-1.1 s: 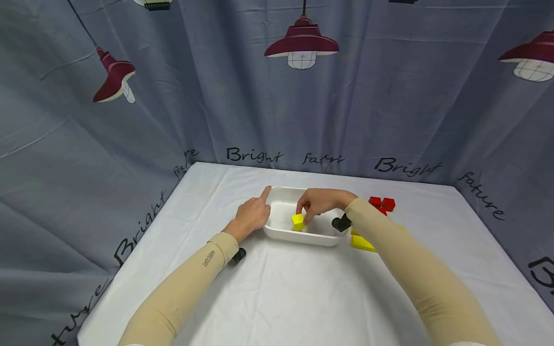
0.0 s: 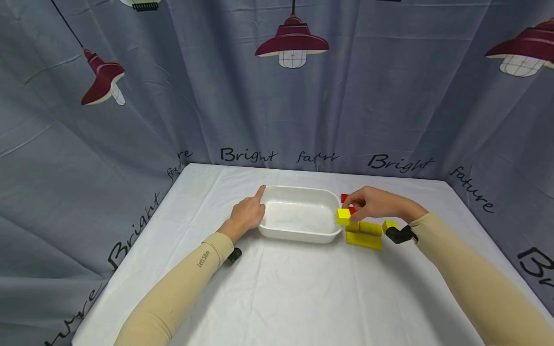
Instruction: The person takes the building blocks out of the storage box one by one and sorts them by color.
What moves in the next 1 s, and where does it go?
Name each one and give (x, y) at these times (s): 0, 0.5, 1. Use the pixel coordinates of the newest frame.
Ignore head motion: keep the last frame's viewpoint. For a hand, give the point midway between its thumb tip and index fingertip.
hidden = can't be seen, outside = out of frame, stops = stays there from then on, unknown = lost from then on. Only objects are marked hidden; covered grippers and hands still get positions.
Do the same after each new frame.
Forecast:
yellow cube block: (344, 216) (368, 228) (384, 237)
right hand: (354, 218) (378, 228) (392, 236)

